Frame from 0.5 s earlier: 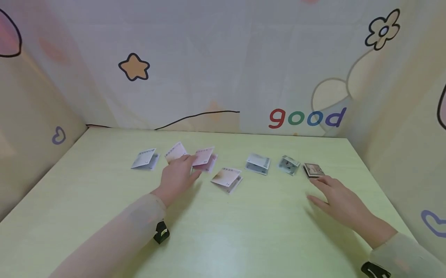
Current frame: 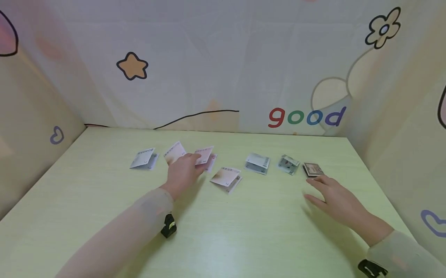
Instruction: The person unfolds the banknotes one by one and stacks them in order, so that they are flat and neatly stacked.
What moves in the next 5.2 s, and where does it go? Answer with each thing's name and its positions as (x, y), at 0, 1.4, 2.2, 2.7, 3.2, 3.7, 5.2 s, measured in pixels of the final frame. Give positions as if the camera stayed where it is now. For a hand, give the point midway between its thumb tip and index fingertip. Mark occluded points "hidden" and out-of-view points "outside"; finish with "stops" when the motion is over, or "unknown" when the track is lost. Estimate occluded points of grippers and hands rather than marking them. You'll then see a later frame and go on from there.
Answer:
pink 100 banknote: (206, 158) (207, 157) (211, 155) (211, 147) (221, 148) (231, 157) (251, 187)
left hand: (208, 160) (204, 151) (200, 146) (198, 143) (207, 145) (214, 153) (228, 177)

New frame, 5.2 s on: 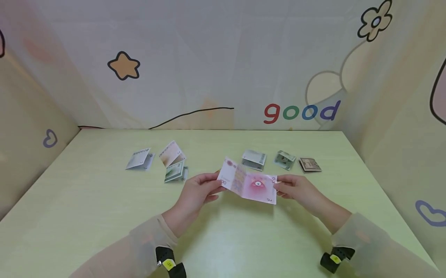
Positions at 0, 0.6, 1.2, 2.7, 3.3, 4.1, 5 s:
pink 100 banknote: (247, 184) (248, 195) (250, 203) (248, 210) stops
left hand: (224, 175) (225, 187) (234, 216) (234, 234) (230, 231) (178, 181) (152, 167)
right hand: (272, 180) (272, 184) (271, 190) (254, 223) stops

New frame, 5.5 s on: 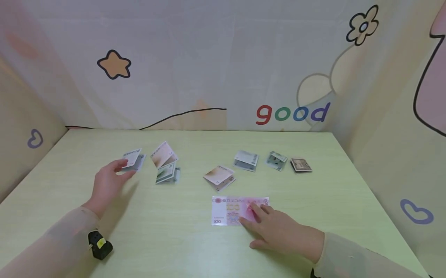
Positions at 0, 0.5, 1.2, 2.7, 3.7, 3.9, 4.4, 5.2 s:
green 50 banknote: (133, 160) (133, 160) (134, 159) (122, 159) (139, 156) (149, 159) (170, 170) (194, 178)
left hand: (140, 164) (141, 163) (141, 161) (109, 153) (121, 152) (131, 154) (151, 161) (173, 170)
right hand: (246, 226) (246, 228) (246, 228) (246, 227) (246, 226) (246, 226) (244, 222) (245, 210)

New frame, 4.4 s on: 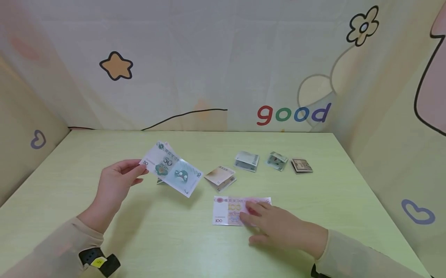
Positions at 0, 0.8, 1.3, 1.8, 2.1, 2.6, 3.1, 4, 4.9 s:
green 50 banknote: (171, 170) (195, 177) (209, 184) (221, 189) (224, 190) (226, 191) (227, 193) (235, 199) (244, 205)
left hand: (152, 161) (174, 170) (190, 175) (201, 181) (204, 182) (205, 183) (202, 182) (211, 187) (229, 223)
right hand: (244, 222) (246, 210) (247, 201) (248, 196) (250, 191) (253, 189) (255, 189) (262, 195) (269, 199)

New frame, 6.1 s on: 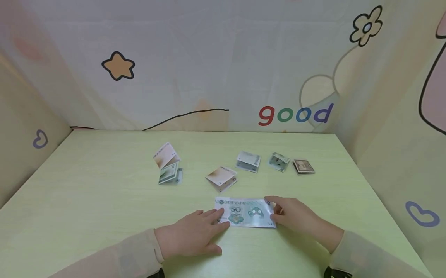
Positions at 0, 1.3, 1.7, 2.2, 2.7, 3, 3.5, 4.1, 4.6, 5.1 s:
green 50 banknote: (249, 161) (249, 161) (249, 161) (247, 162) (248, 162) (249, 166) (254, 161) (261, 161) (263, 167) (257, 179)
right hand: (266, 204) (262, 170) (258, 164) (255, 161) (257, 158) (259, 150) (267, 143) (276, 141) (275, 142) (265, 150)

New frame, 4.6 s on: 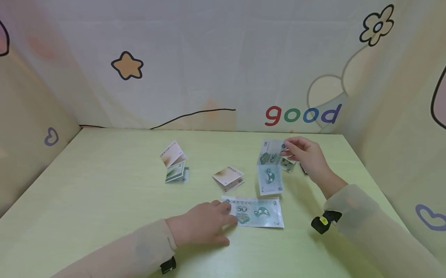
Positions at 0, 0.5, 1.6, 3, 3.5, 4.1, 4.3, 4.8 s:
green 50 banknote: (270, 167) (264, 179) (256, 211) (248, 193) (251, 197) (252, 203) (252, 205) (251, 209)
left hand: (235, 226) (237, 220) (245, 184) (229, 177) (238, 194) (239, 204) (239, 204) (239, 207)
right hand: (282, 142) (272, 150) (249, 178) (259, 194) (261, 196) (263, 201) (263, 203) (263, 206)

